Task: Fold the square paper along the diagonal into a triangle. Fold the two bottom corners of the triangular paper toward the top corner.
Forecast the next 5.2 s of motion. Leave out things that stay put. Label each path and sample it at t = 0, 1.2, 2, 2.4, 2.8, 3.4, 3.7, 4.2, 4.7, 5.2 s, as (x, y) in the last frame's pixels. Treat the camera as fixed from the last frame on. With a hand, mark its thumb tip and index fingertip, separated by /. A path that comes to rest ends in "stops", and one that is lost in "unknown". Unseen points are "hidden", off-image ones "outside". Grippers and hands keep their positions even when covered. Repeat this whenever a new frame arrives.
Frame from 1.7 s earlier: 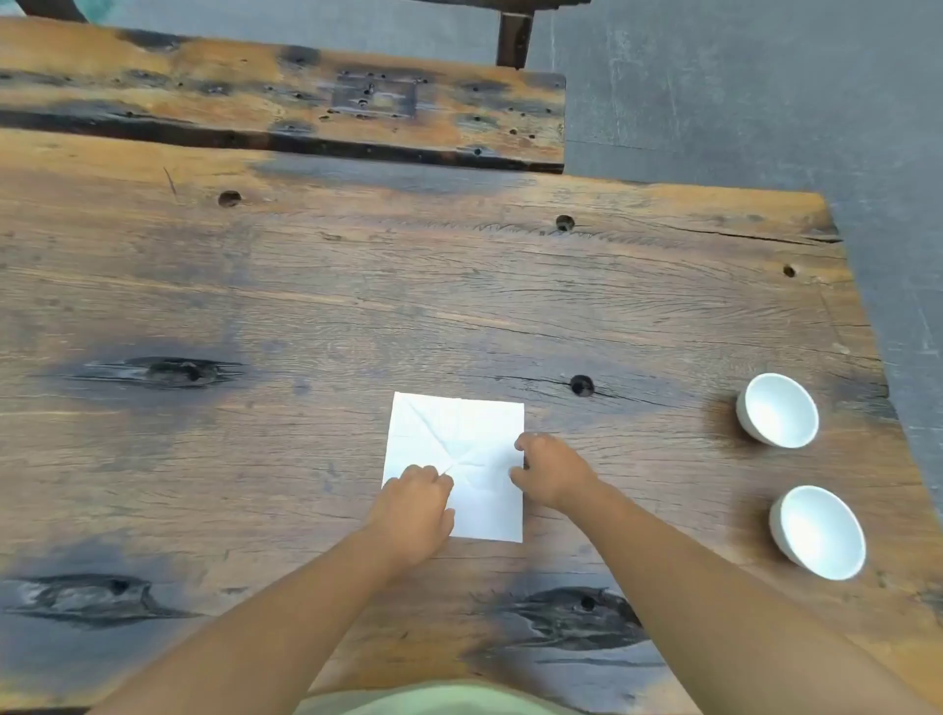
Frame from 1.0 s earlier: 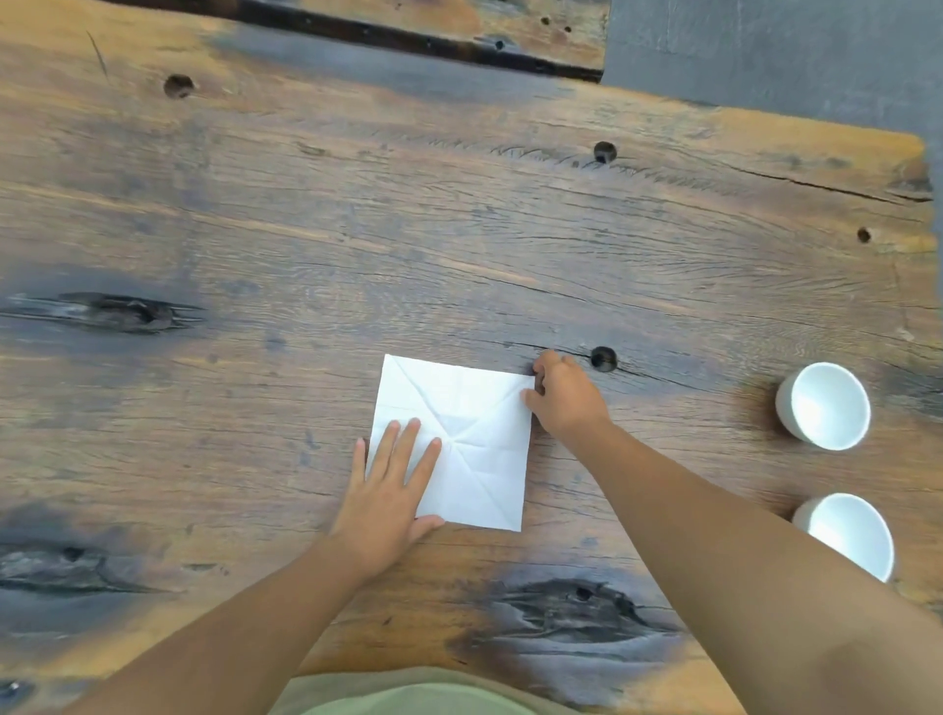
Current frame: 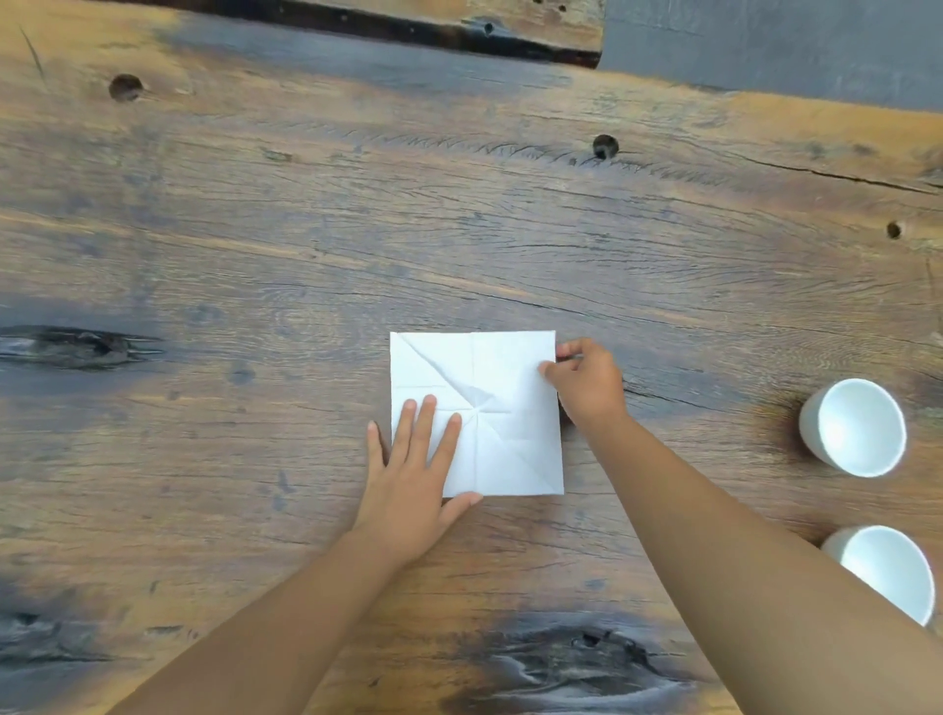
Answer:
white folding paper: (476, 413) (444, 420) (449, 427) (446, 427) (458, 428) (462, 459) (468, 466) (467, 458) (472, 458) (459, 457)
left hand: (474, 488)/(450, 415) (414, 545)/(415, 483) (401, 544)/(400, 502) (443, 494)/(428, 425) (448, 485)/(437, 418) (451, 524)/(435, 463) (452, 507)/(443, 454) (448, 487)/(450, 428) stops
right hand: (543, 363)/(555, 358) (475, 476)/(470, 473) (465, 515)/(444, 467) (483, 481)/(493, 422) (493, 479)/(514, 419) (513, 452)/(528, 408) (508, 458)/(508, 414) (469, 480)/(482, 419) (564, 477)/(581, 420) (448, 489)/(462, 423)

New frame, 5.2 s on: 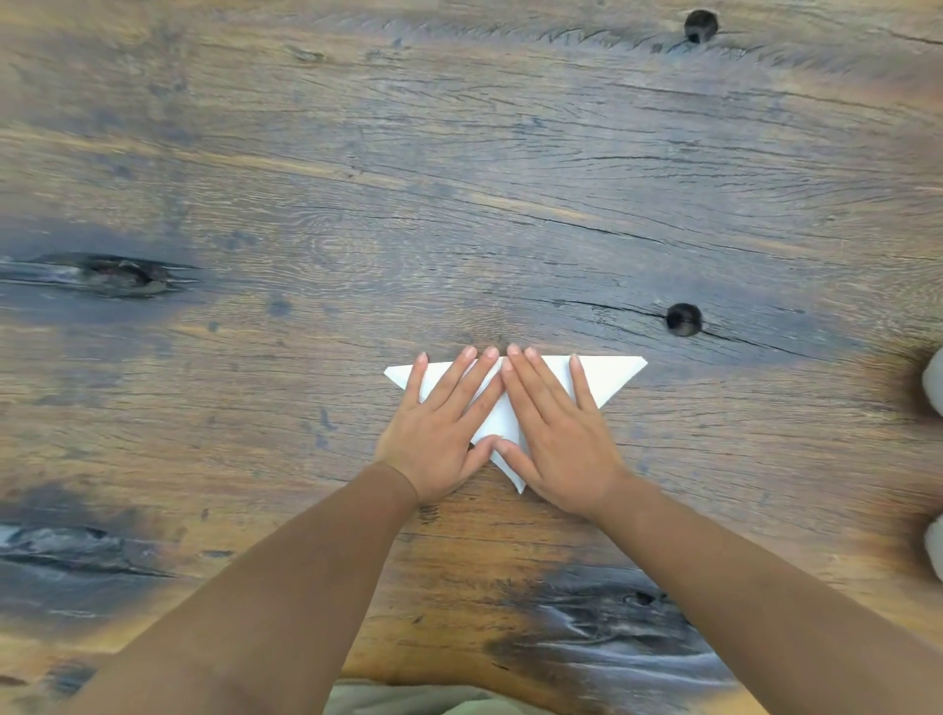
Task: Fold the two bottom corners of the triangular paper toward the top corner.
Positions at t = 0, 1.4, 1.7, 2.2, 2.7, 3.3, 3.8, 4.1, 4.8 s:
white folding paper: (508, 401) (520, 402) (510, 403) (512, 405) (508, 403) (509, 406) (502, 411) (507, 416) (562, 453)
left hand: (494, 434)/(495, 372) (507, 432)/(507, 370) (439, 444)/(429, 380) (483, 445)/(467, 375) (446, 437)/(431, 373) (448, 395)/(424, 332) (511, 473)/(489, 400) (501, 480)/(483, 406) (531, 383)/(547, 359)
right hand: (496, 434)/(513, 365) (541, 435)/(548, 373) (539, 435)/(548, 372) (540, 435)/(548, 371) (541, 435)/(549, 371) (531, 446)/(558, 383) (534, 388)/(539, 373) (533, 384)/(537, 379) (576, 345)/(550, 347)

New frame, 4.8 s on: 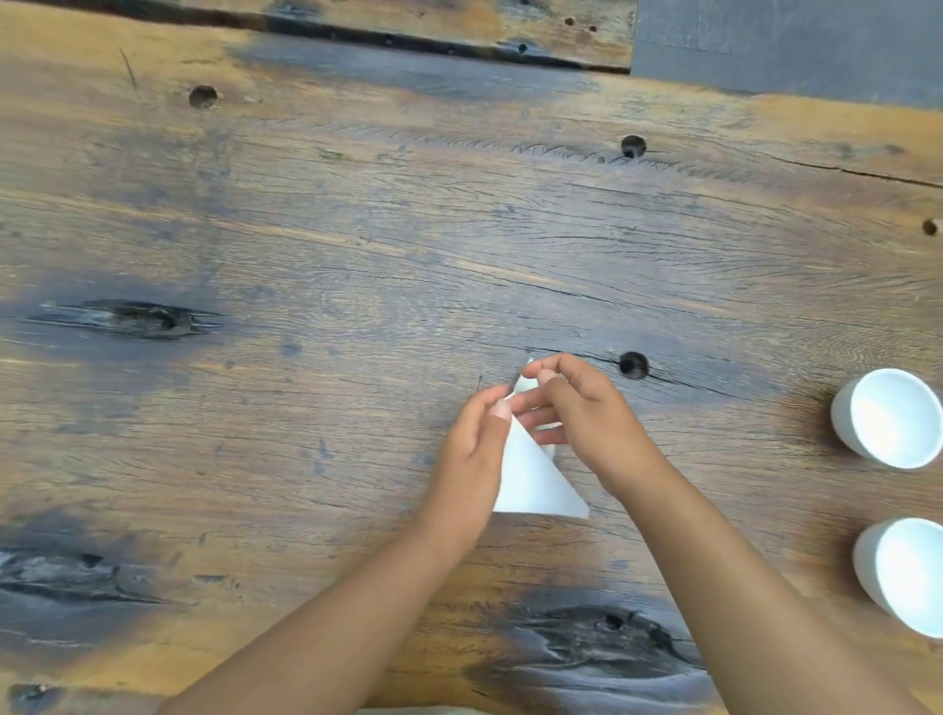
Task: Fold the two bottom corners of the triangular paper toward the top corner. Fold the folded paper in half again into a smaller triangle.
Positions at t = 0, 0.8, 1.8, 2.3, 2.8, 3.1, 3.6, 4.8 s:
white folding paper: (530, 464) (505, 487) (499, 468) (499, 453) (507, 453) (511, 455) (526, 418) (468, 424)
left hand: (504, 403)/(518, 387) (498, 448)/(504, 424) (421, 442)/(426, 445) (410, 423)/(408, 428) (473, 452)/(462, 416) (495, 491)/(495, 432) (520, 456)/(509, 399) (428, 489)/(413, 448)
right hand: (540, 375)/(520, 378) (505, 442)/(504, 455) (543, 441)/(549, 442) (566, 423)/(561, 411) (596, 417)/(602, 411) (594, 431)/(597, 431) (578, 372)/(590, 387) (493, 454)/(483, 427)

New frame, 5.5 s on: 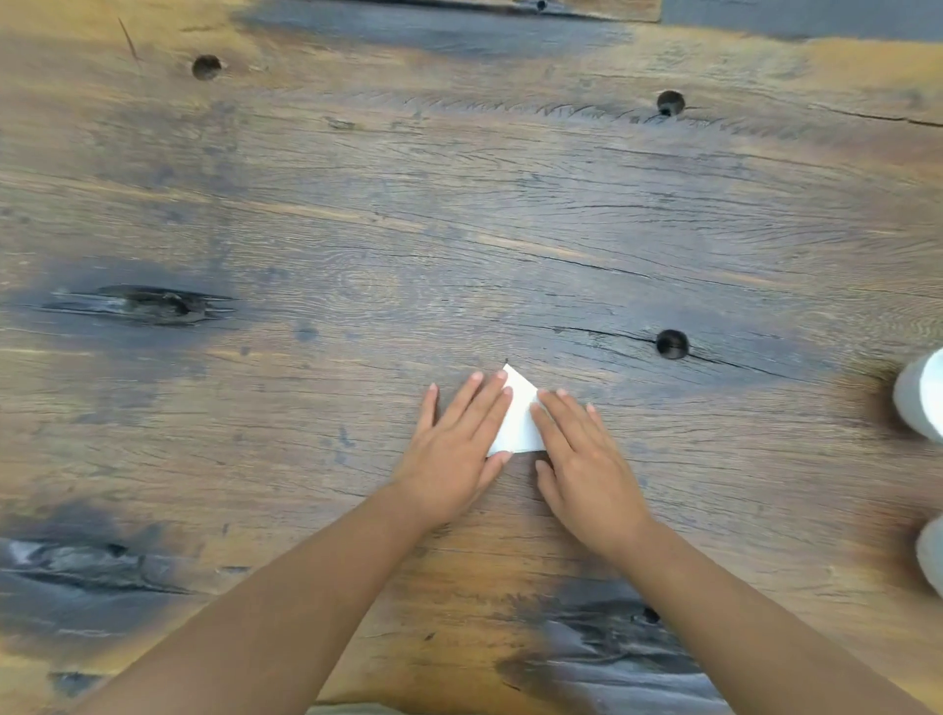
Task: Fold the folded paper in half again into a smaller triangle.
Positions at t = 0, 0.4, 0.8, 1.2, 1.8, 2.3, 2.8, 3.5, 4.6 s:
left hand: (505, 450)/(501, 391) (497, 457)/(497, 394) (499, 454)/(497, 393) (499, 455)/(497, 392) (501, 458)/(493, 394) (487, 479)/(471, 417) (469, 488)/(444, 420) (454, 499)/(442, 439) (511, 497)/(510, 438)
right hand: (543, 460)/(538, 407) (503, 448)/(519, 388) (579, 495)/(592, 431) (504, 440)/(515, 377) (553, 481)/(560, 418) (556, 481)/(560, 416) (555, 480)/(561, 415) (555, 481)/(559, 416) (568, 436)/(575, 427)

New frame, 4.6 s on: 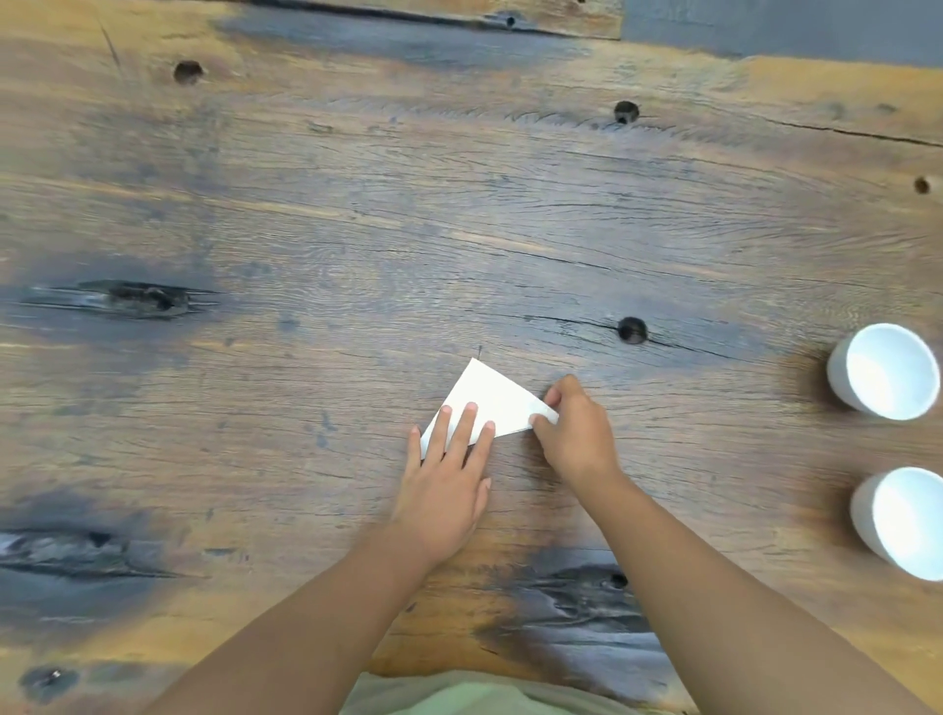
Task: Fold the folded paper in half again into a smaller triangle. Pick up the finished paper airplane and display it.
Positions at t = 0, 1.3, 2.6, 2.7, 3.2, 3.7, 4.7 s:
white folding paper: (483, 404) (465, 396) (486, 388) (486, 389) (487, 390) (485, 393) (480, 396)
left hand: (486, 474)/(485, 419) (441, 451)/(437, 403) (465, 464)/(459, 420) (462, 463)/(460, 418) (440, 469)/(445, 422) (422, 475)/(431, 423) (411, 486)/(418, 436)
right hand: (539, 416)/(545, 407) (502, 438)/(488, 423) (542, 417)/(534, 391) (534, 430)/(523, 401) (550, 445)/(540, 411) (554, 444)/(541, 418) (516, 460)/(501, 409)

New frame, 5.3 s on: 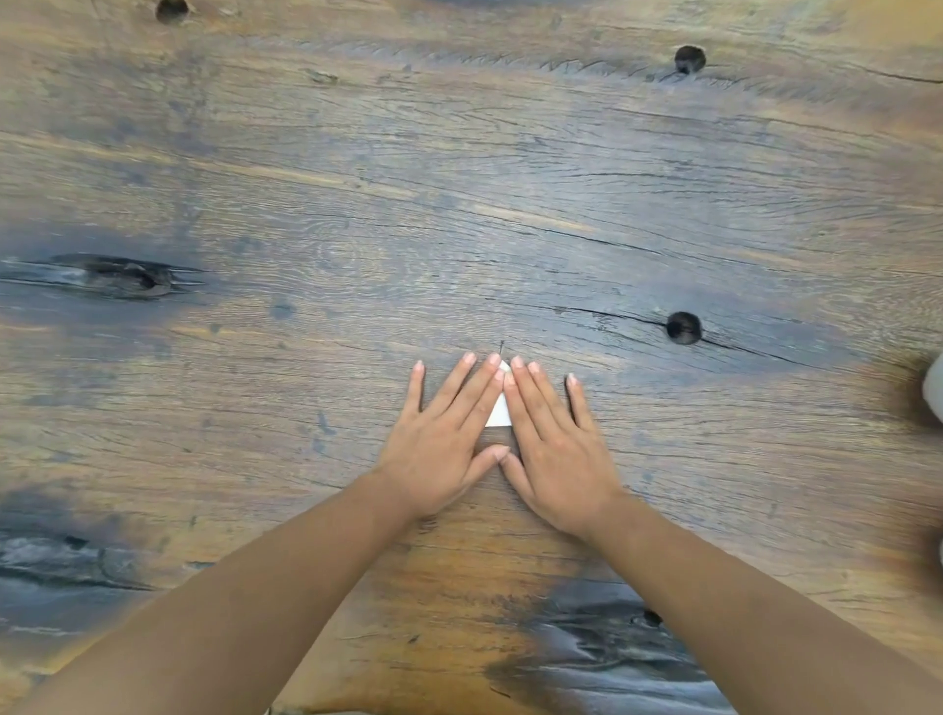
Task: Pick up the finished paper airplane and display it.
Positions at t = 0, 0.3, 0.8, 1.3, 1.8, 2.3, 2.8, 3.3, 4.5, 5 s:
left hand: (503, 444)/(492, 376) (472, 451)/(467, 385) (508, 452)/(494, 375) (454, 466)/(449, 395) (475, 461)/(479, 386) (474, 461)/(480, 386) (471, 461)/(477, 384) (473, 460)/(479, 384) (464, 395)/(456, 388) (467, 394)/(464, 399)
right hand: (503, 445)/(516, 376) (500, 448)/(516, 376) (501, 449)/(515, 377) (502, 448)/(516, 377) (502, 447)/(514, 373) (506, 440)/(526, 369) (543, 450)/(560, 379) (526, 451)/(545, 379) (539, 391)/(536, 382) (542, 378)/(536, 381)

